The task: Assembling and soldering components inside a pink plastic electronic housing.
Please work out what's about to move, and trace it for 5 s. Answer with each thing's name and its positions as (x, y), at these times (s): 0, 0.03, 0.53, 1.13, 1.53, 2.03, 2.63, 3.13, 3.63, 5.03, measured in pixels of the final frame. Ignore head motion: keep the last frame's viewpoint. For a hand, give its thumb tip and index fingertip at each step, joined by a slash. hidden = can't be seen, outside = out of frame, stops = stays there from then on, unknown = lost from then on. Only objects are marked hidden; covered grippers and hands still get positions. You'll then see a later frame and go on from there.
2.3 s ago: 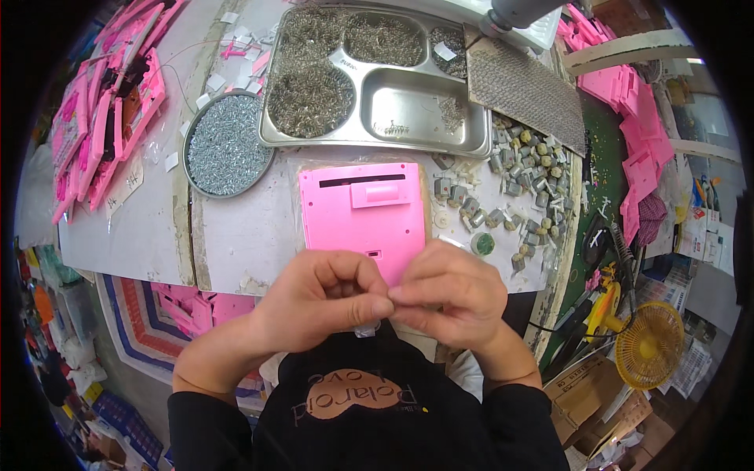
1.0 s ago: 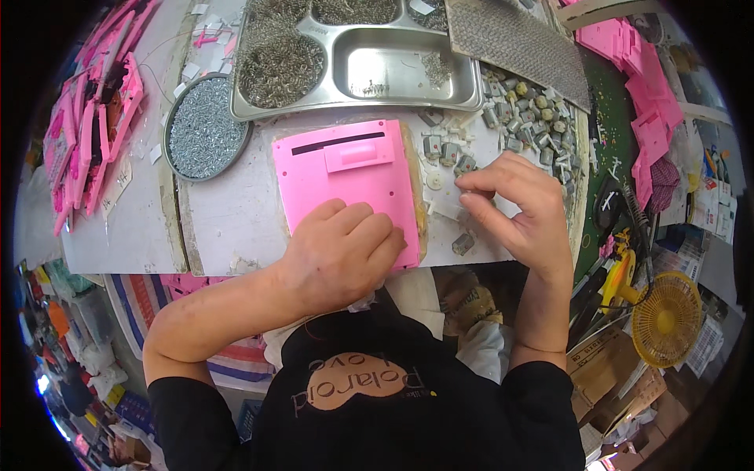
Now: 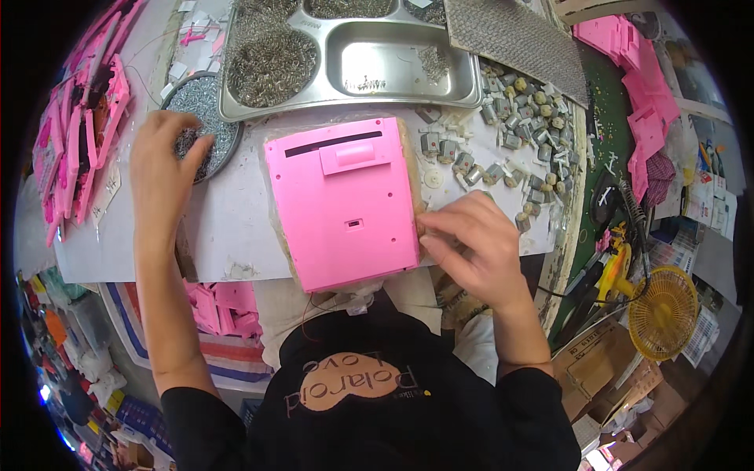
closed pink plastic housing: (344, 203) (344, 203) (344, 203) (344, 203) (344, 203) (344, 203) (345, 197) (347, 199) (350, 199) (326, 205)
gray electric screwdriver: hidden hidden outside outside outside (543, 424) (553, 349) (549, 362) (530, 349) (105, 365)
left hand: (197, 130)/(193, 122) (198, 131)/(195, 124) (195, 120)/(187, 122) (362, 263)/(363, 254) (362, 263)/(361, 253) (358, 265)/(348, 258) (362, 252)/(348, 254) (373, 253)/(359, 252) (369, 247)/(360, 239) (316, 241)/(307, 228)

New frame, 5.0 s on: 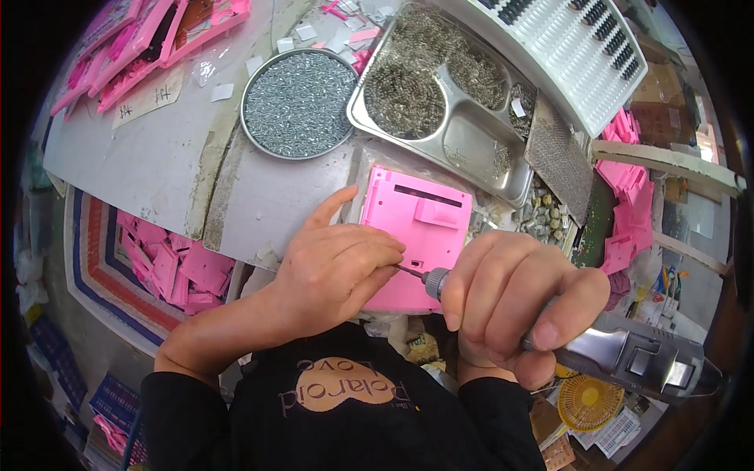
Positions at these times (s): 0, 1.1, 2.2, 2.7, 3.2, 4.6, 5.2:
gray electric screwdriver: (583, 338) (550, 221) (579, 342) (559, 353) (527, 324) (439, 390) (566, 291)
left hand: (384, 267)/(391, 256) (319, 122)/(304, 121) (359, 292)/(347, 286) (349, 284)/(352, 275) (321, 252)/(307, 252) (349, 289)/(365, 275) (402, 277)/(426, 259)
right hand: (514, 393)/(542, 337) (407, 207)/(446, 184) (521, 440)/(546, 367) (465, 446)/(489, 369) (373, 349)/(416, 317) (327, 369)/(351, 359) (537, 268)/(550, 256)

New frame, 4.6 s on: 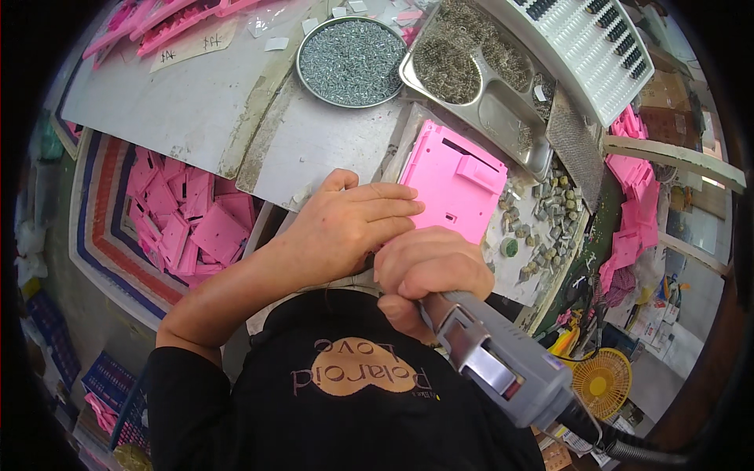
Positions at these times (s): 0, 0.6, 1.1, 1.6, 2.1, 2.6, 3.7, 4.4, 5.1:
closed pink plastic housing: (450, 191) (460, 199) (463, 200) (145, 158) hidden hidden hidden hidden hidden
gray electric screwdriver: (477, 341) (586, 263) (563, 289) (631, 299) (621, 254) (638, 212) (650, 186) stops
open pink housing with circuit board: outside outside outside outside outside outside (442, 198) stops
left hand: (386, 239)/(403, 224) (436, 232)/(461, 215) (446, 219)/(466, 196) (129, 185)/(130, 183) (191, 87)/(187, 72) outside (429, 266)/(436, 247) (413, 264)/(421, 258) (369, 260)/(380, 255)
right hand: (376, 299)/(407, 281) (568, 216)/(578, 209) (536, 261)/(549, 248) (643, 296)/(647, 274) (626, 249)/(622, 224) (633, 264)/(651, 233) (470, 218)/(480, 200) (436, 239)/(459, 198) (410, 285)/(424, 232)

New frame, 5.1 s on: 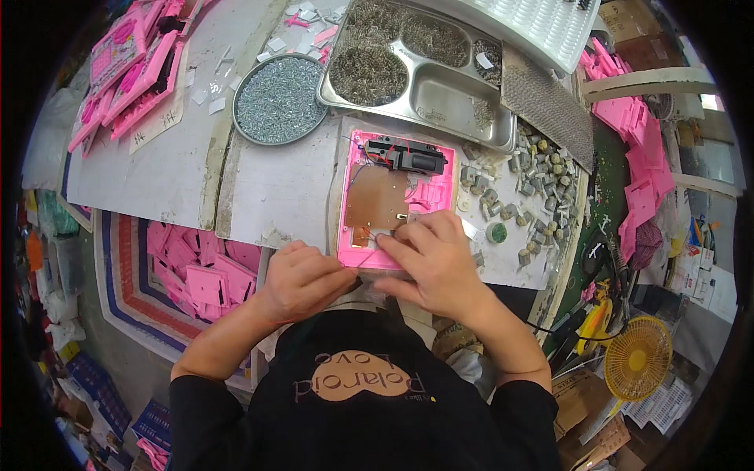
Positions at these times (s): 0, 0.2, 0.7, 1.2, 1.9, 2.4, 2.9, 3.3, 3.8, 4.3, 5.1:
open pink housing with circuit board: (396, 203) (397, 199) (397, 193) (389, 208) (385, 209) (388, 206) (379, 204) (396, 202) stops
white plastic latch: hidden hidden hidden hidden hidden hidden hidden hidden (493, 164) (464, 145) hidden
small metal spring: hidden hidden hidden hidden hidden hidden hidden hidden (475, 107) (456, 107) (447, 115)
left hand: (343, 277)/(347, 271) (323, 263)/(317, 264) (346, 274)/(344, 260) (337, 276)/(341, 265) (333, 274)/(339, 264) (337, 274)/(342, 260) (329, 274)/(339, 262) (414, 145)/(411, 132) (470, 107)/(469, 99) (445, 104)/(434, 107) (446, 86)/(415, 119)
right hand: (382, 294)/(381, 240) (360, 277)/(363, 240) (363, 278)/(365, 253) (574, 29)/(578, 20) (573, 68)/(583, 54) (418, 252)/(418, 240) (478, 204)/(482, 190) (508, 172)/(514, 165) (502, 147)/(496, 144) (468, 118)/(462, 130) (459, 129)/(461, 114)

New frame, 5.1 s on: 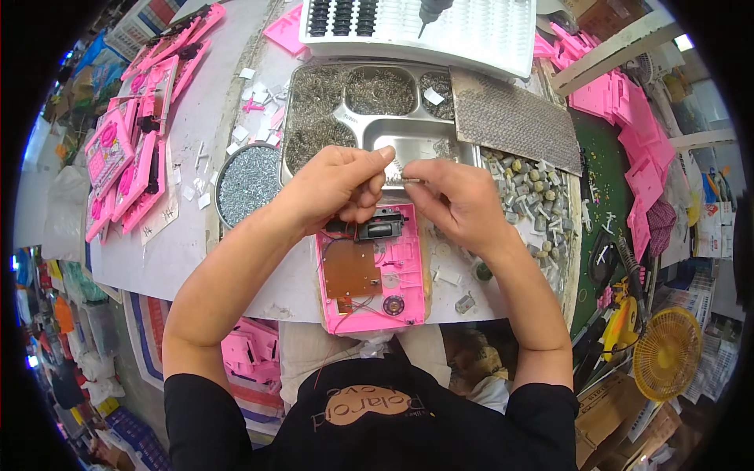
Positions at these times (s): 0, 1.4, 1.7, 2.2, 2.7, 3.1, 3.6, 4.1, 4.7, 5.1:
white plastic latch: hidden hidden hidden hidden (422, 282) (402, 324) (428, 341) (482, 306) (415, 279) (398, 280)
small metal spring: (394, 177) hidden (361, 148) hidden hidden hidden hidden (468, 294) (399, 278) (384, 278)
left hand: (387, 146)/(363, 190) (364, 137)/(362, 160) (346, 134)/(353, 160) (359, 153)/(326, 184) (388, 317)/(354, 311) (395, 337)/(388, 331) (408, 335)/(414, 329) (406, 283)/(403, 274) (372, 267)/(370, 261) (375, 272)/(373, 266)
right hand: (408, 188)/(407, 172) (380, 184)/(377, 169) (383, 175)/(385, 163) (387, 170)/(391, 161) (405, 240)/(404, 229) (393, 302)/(394, 282) (434, 352)/(417, 319) (480, 324)/(470, 293) (432, 293)/(430, 273) (412, 291)/(411, 276)

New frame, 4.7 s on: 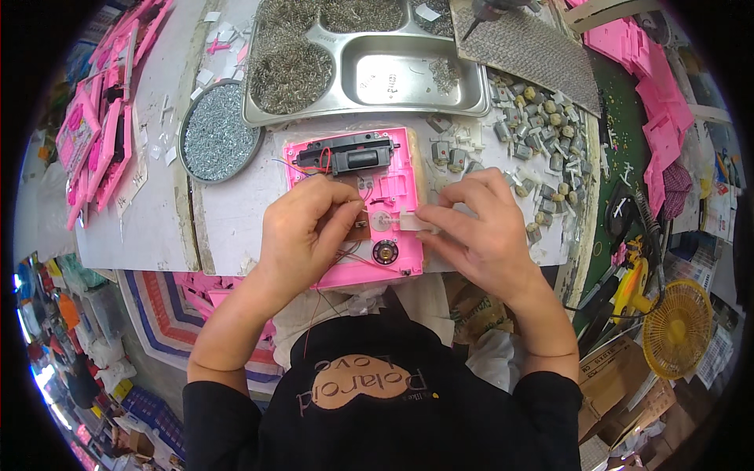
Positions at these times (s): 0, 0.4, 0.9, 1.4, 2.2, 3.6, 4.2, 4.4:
white plastic latch: (411, 221) (391, 223) stops
small metal spring: (391, 220) (373, 221) hidden hidden hidden hidden hidden hidden
small silver motor: hidden hidden hidden (524, 163) (524, 275) (503, 214) (478, 234) (425, 255)
left hand: (357, 208)/(355, 200) (362, 214)/(359, 207) (368, 249)/(377, 227) (392, 233)/(395, 209) (517, 237)/(499, 236) (445, 243)/(461, 238) (403, 278)/(410, 252) (403, 275)/(399, 237)
right hand: (431, 238)/(429, 214) (408, 236)/(405, 218) (440, 227)/(435, 205) (527, 177)/(530, 156) (530, 286)/(535, 252) (506, 229)/(500, 198) (476, 257)/(470, 214) (425, 281)/(408, 233)

